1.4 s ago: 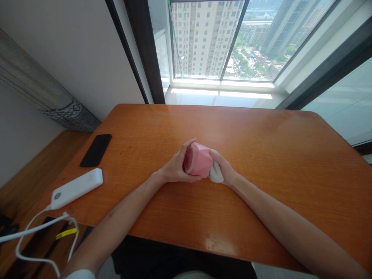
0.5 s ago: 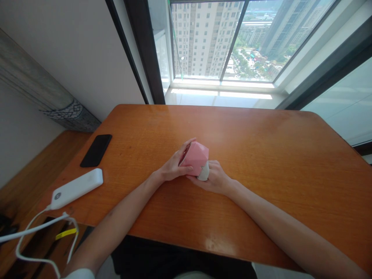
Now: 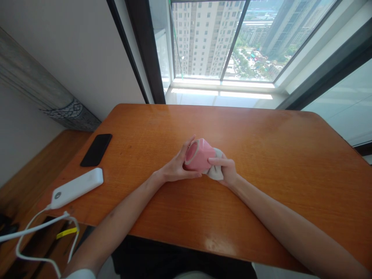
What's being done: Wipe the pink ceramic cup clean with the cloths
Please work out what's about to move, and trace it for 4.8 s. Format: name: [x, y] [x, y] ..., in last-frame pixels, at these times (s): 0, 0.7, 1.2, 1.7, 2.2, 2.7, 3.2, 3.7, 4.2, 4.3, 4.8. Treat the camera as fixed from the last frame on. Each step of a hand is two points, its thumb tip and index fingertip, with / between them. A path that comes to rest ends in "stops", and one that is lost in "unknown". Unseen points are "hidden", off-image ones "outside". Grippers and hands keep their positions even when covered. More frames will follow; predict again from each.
white cloth: [216, 167] [216, 170] [207, 173] [208, 172] [220, 166] [222, 165] [209, 174] [202, 176] [214, 168] [216, 166] [219, 166]
left hand: [200, 180]/[194, 135] [201, 177]/[196, 139] [197, 175]/[200, 142] [195, 177]/[199, 140] [200, 180]/[198, 138] [199, 190]/[199, 141] [197, 182]/[197, 147] [191, 174]/[199, 147] [200, 182]/[194, 135] [199, 182]/[195, 136] [200, 181]/[198, 141]
right hand: [207, 160]/[203, 157] [212, 147]/[202, 160] [194, 181]/[198, 182] [194, 176]/[204, 182] [213, 152]/[206, 154] [211, 148]/[206, 155] [197, 176]/[205, 179] [191, 177]/[196, 181] [203, 166]/[199, 159] [207, 159]/[202, 157] [209, 149]/[199, 154]

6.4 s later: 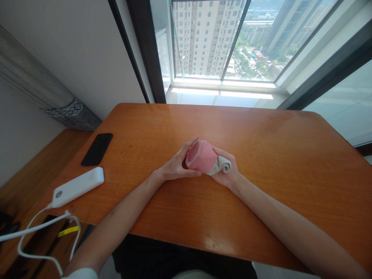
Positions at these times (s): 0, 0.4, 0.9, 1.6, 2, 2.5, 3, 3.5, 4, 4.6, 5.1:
pink faceted ceramic cup: [201, 157] [198, 159] [197, 160] [196, 156] [198, 155] [195, 157] [193, 160] [185, 149] [187, 153] [186, 154] [189, 156]
white cloth: [221, 165] [217, 170] [208, 174] [211, 166] [217, 164] [212, 167] [202, 173] [195, 159] [205, 162] [197, 168] [204, 163]
left hand: [200, 178]/[197, 137] [199, 177]/[199, 140] [196, 175]/[200, 145] [192, 174]/[196, 137] [199, 178]/[197, 137] [195, 175]/[195, 144] [193, 166]/[200, 145] [177, 141]/[196, 141] [187, 164]/[189, 135] [180, 163]/[188, 136] [191, 175]/[186, 136]
right hand: [212, 148]/[204, 150] [210, 148]/[200, 156] [196, 178]/[202, 181] [193, 171]/[202, 173] [210, 148]/[205, 153] [201, 169]/[200, 167] [205, 180]/[206, 185] [199, 162]/[186, 150] [202, 172]/[201, 171] [200, 178]/[190, 182] [200, 177]/[195, 176]

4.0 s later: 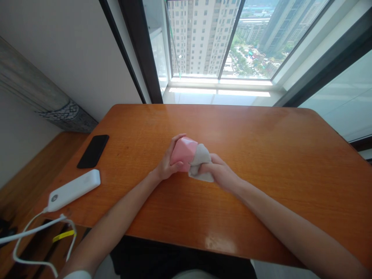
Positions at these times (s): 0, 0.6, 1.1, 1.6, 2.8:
white cloth: [201, 161] [193, 168] [200, 162] [201, 165] [253, 120]
left hand: [183, 164]/[184, 135] [176, 163]/[184, 136] [187, 175]/[182, 136] [186, 181]/[181, 138] [176, 148]/[188, 138]
right hand: [198, 172]/[197, 171] [196, 178]/[186, 182] [196, 176]/[191, 176] [198, 179]/[197, 179] [216, 143]/[213, 123]

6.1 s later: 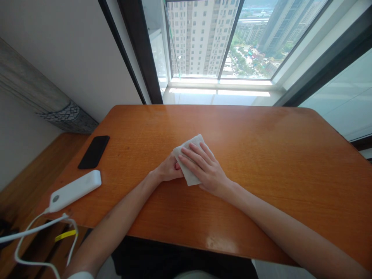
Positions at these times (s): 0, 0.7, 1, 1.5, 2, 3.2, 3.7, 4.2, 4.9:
pink faceted ceramic cup: [178, 165] [191, 162] [192, 163] [189, 164] hidden [186, 172] [187, 169] [182, 170] [193, 165]
white cloth: [191, 159] [202, 151] [203, 152] [197, 154] [192, 172] [194, 160] [197, 159] [192, 162] [204, 153]
left hand: [192, 170]/[188, 162] [192, 175]/[196, 146] [195, 178]/[196, 142] [193, 173]/[199, 147] [189, 162]/[183, 153] [196, 171]/[195, 159] [197, 173]/[196, 157] [197, 172]/[192, 165] [197, 171]/[198, 147]
right hand: [192, 170]/[180, 158] [201, 157]/[194, 139] [201, 157]/[201, 138] [198, 161]/[197, 143] [191, 192]/[171, 177] [197, 176]/[183, 156] [200, 174]/[187, 152] [195, 180]/[181, 160] [203, 161]/[197, 144]

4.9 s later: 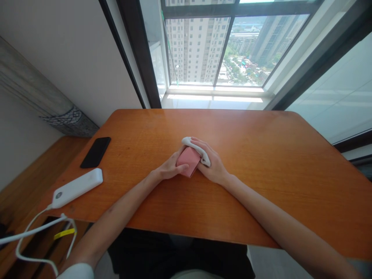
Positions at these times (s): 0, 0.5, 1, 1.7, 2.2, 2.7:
pink faceted ceramic cup: [188, 162] [188, 181] [179, 193] [181, 204] [173, 206] hidden
white cloth: [198, 150] [197, 170] [198, 193] [206, 211] [191, 202] [191, 207]
left hand: [192, 166]/[194, 146] [197, 185]/[187, 163] [173, 194]/[168, 180] [175, 208]/[165, 188] [173, 203]/[169, 188] unknown
right hand: [197, 157]/[191, 142] [201, 179]/[193, 157] [190, 205]/[193, 176] [202, 218]/[200, 184] [189, 220]/[173, 189] [189, 225]/[172, 198]

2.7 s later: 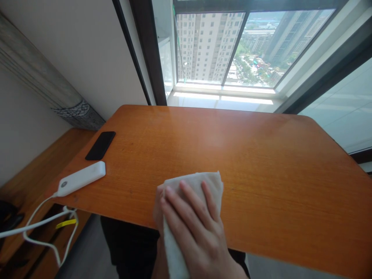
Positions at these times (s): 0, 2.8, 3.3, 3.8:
white cloth: [191, 209] [199, 167] [206, 170] [201, 167]
right hand: [187, 227]/[172, 198] [203, 179]/[186, 157] stops

